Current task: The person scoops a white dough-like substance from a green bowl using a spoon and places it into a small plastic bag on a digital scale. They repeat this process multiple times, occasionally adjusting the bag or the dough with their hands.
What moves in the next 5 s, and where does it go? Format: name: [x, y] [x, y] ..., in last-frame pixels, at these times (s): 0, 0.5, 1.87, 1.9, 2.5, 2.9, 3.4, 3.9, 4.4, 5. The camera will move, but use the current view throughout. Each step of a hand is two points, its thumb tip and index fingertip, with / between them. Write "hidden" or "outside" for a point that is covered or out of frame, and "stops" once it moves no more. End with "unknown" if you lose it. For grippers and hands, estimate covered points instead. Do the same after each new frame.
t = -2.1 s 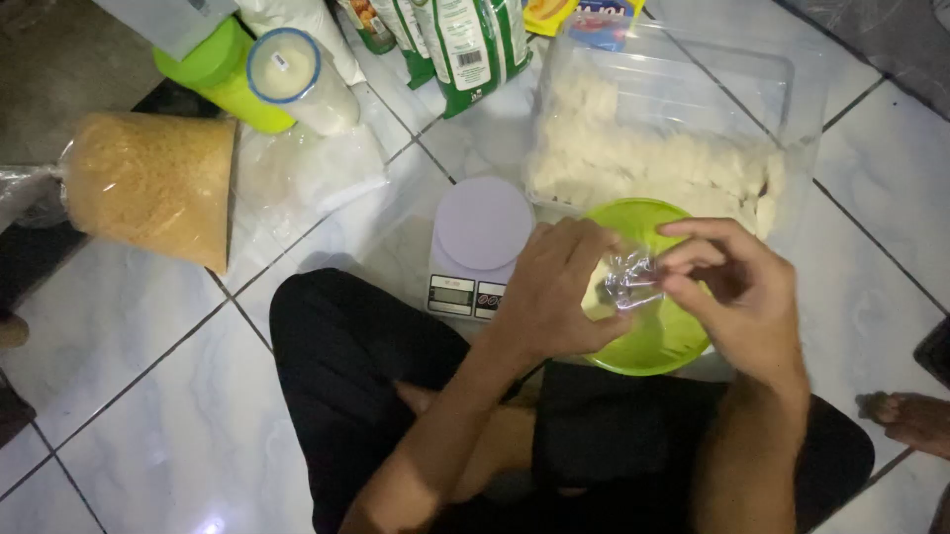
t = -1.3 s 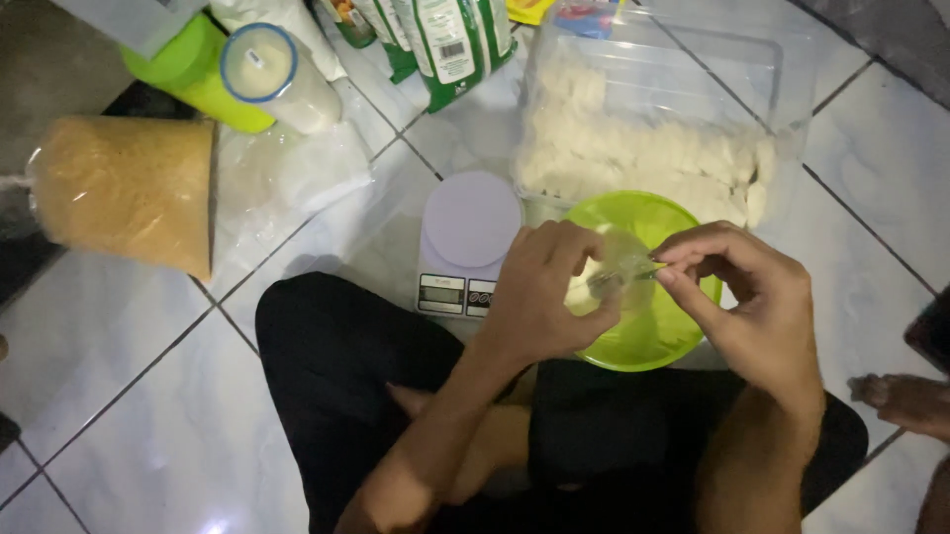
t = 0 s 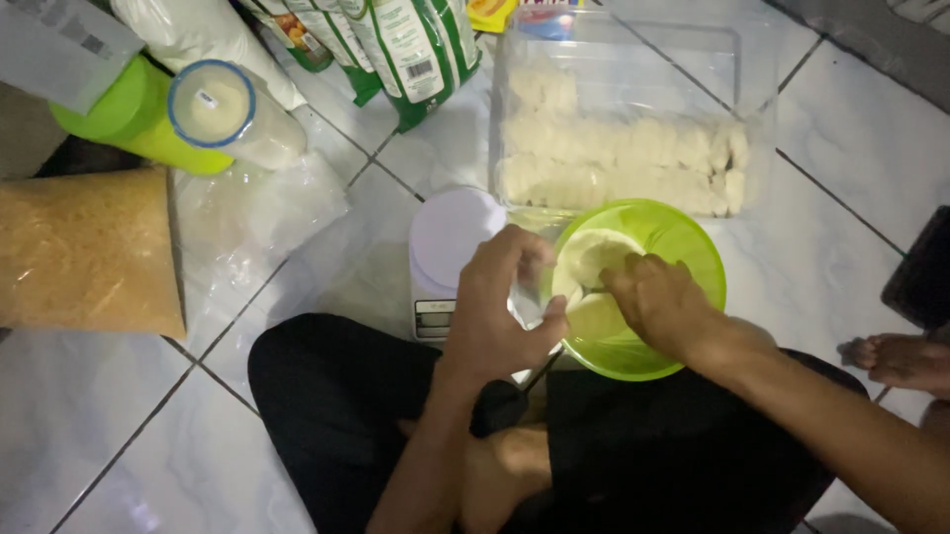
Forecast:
small clear plastic bag: [530, 294] [524, 295] [603, 290] [603, 292] [561, 292] [539, 279] [533, 286] [548, 289] [555, 291] [566, 290]
metal spoon: [603, 282] [616, 282] [664, 251] [666, 251] [734, 202] [599, 269] [601, 284] [649, 273] [695, 269] [693, 258]
left hand: [558, 307]/[548, 267] [551, 304]/[535, 268] [626, 301]/[604, 264] [628, 303]/[605, 266] [589, 298]/[592, 279] [574, 279]/[572, 269] [568, 296]/[570, 258] [558, 309]/[572, 254] [568, 315]/[571, 266] [569, 318]/[579, 267]
right hand: [619, 285]/[611, 281] [662, 287]/[658, 287] [768, 254]/[721, 239] [771, 247]/[717, 234] [781, 222]/[765, 199] [625, 267]/[634, 269] [635, 279]/[635, 291] [715, 299]/[689, 281] [753, 277]/[730, 265] [762, 251]/[735, 241]

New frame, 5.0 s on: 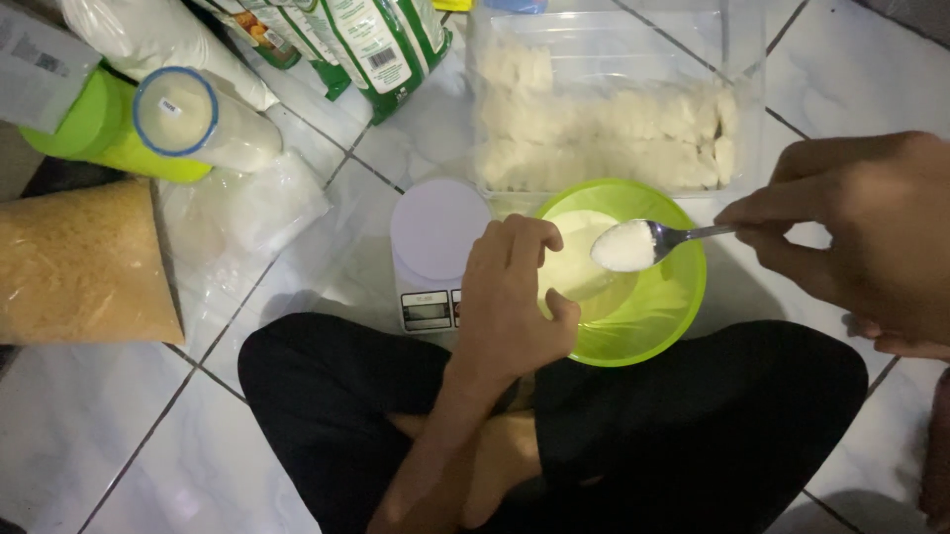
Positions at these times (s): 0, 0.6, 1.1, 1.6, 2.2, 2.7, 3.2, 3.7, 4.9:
small clear plastic bag: [552, 276] [594, 283] [581, 291] [457, 247] [450, 245] stops
metal spoon: [677, 236] [629, 240] [712, 181] [700, 182] [655, 201] [661, 199] [715, 187] [709, 184] [572, 270]
left hand: [549, 306]/[554, 255] [591, 309]/[586, 258] [595, 332]/[617, 264] [500, 231]/[479, 239] [461, 229]/[420, 236] [345, 214]/[312, 204] [312, 317]/[274, 320] [305, 318]/[278, 323] [313, 315]/[286, 320]
right hand: [748, 225]/[720, 215] [716, 191]/[679, 189] [800, 179]/[775, 158] [713, 191]/[717, 175] [669, 211]/[669, 195] [680, 211]/[684, 190] [724, 205]/[741, 198] [724, 202]/[737, 193] [596, 257]/[593, 267]

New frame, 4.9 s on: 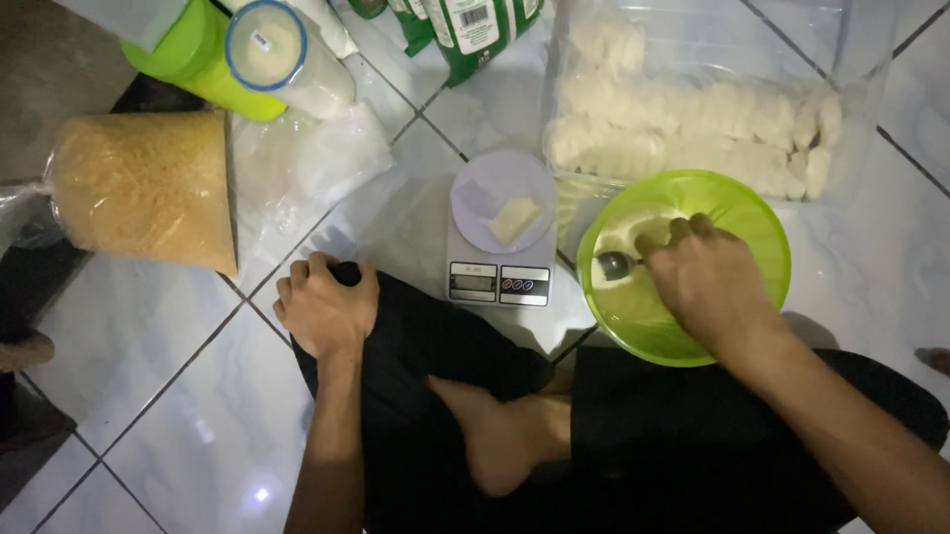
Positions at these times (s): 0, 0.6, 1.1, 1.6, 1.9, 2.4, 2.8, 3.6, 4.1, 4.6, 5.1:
small clear plastic bag: [511, 217] [511, 217] [511, 217] [502, 200] [534, 226] [607, 278] [644, 291] [640, 285] [647, 270] [660, 277] [655, 282]
metal spoon: [629, 263] [670, 247] [694, 247] [717, 250] [740, 249] [833, 227] [838, 236] [804, 243] [852, 225] [840, 236] [803, 269]
left hand: [361, 268]/[335, 269] [362, 263]/[330, 269] [482, 223]/[459, 216] [471, 197]/[475, 198] [512, 200]/[502, 197] [653, 301]/[614, 240] [674, 305]/[666, 256] [664, 300]/[655, 247] [659, 270]/[651, 260] [669, 272]/[650, 258] [683, 285]/[660, 274]
right hand: [658, 253]/[652, 263] [731, 260]/[701, 235] [751, 263]/[764, 262] [774, 262]/[784, 254] [802, 261]/[804, 257] [912, 236]/[914, 225] [916, 244]/[915, 240] [882, 232]/[896, 221] [928, 229]/[925, 213] outside/[930, 240] [883, 259]/[888, 259]

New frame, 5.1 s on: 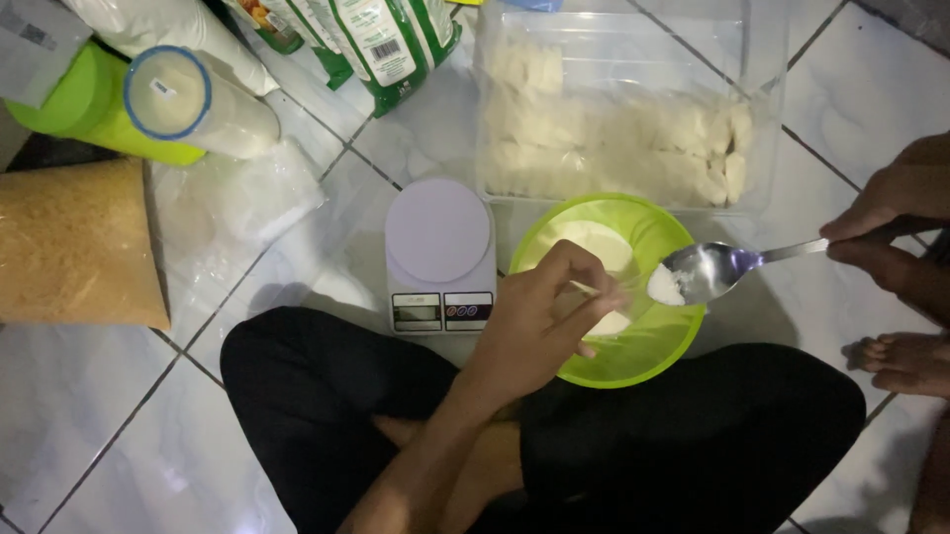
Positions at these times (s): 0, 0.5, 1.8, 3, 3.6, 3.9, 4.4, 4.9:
small clear plastic bag: [598, 297] [604, 301] [548, 281] [440, 235] stops
metal spoon: [754, 260] [740, 256] [776, 178] [662, 220] [680, 211] [672, 216] [618, 258] [573, 271]
left hand: [621, 300]/[600, 290] [614, 294]/[601, 290] [545, 291]/[559, 284] [307, 346]/[248, 321] [308, 332]/[256, 316] stops
right hand: [823, 244]/[828, 244] [802, 229]/[825, 255] outside/[907, 149] [686, 231]/[699, 216] [702, 221]/[715, 214] [697, 230]/[711, 227] [666, 266]/[667, 262] [612, 272]/[609, 267]

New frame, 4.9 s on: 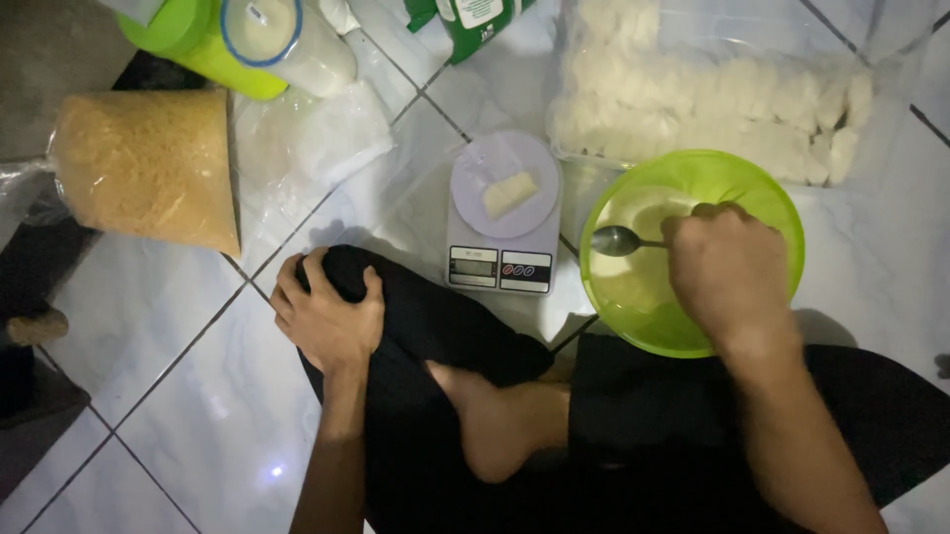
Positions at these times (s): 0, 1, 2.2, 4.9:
small clear plastic bag: [508, 190] [508, 190] [509, 168] [700, 255]
metal spoon: [641, 242] [662, 250] [635, 248] hidden
left hand: [367, 272]/[324, 251] [378, 268]/[333, 248] [497, 167]/[494, 169] [679, 246]/[704, 249]
right hand: [685, 246]/[681, 242] [716, 261]/[720, 266] [672, 236]/[676, 255] unknown

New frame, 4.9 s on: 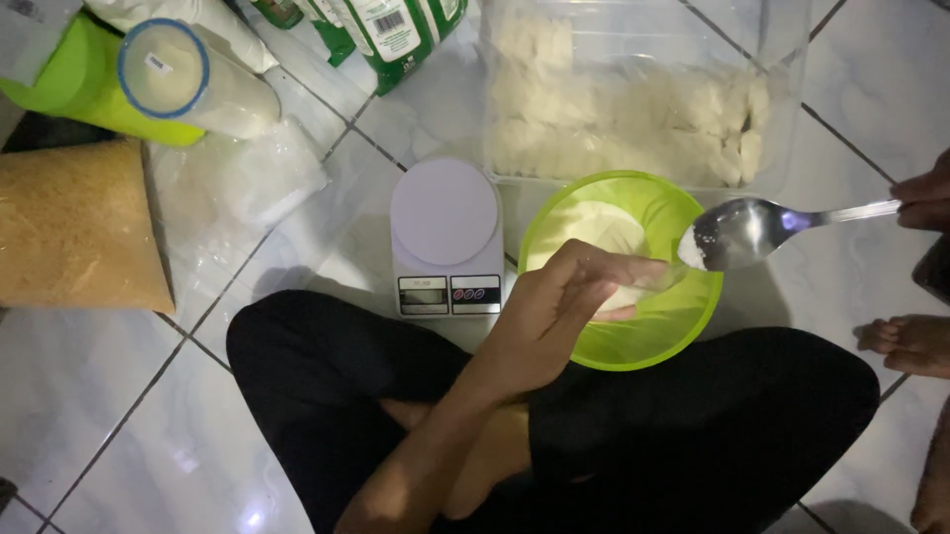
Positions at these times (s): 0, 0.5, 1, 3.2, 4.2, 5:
small clear plastic bag: [631, 286] [630, 304] [597, 291] [603, 292] [608, 290] [411, 244]
metal spoon: hidden [820, 224] [817, 235] hidden [692, 227] [691, 232]
left hand: [609, 281]/[635, 278] [609, 292]/[622, 292] [634, 312]/[605, 266] [636, 305]/[620, 266] [643, 307]/[631, 261] [435, 227]/[434, 225]

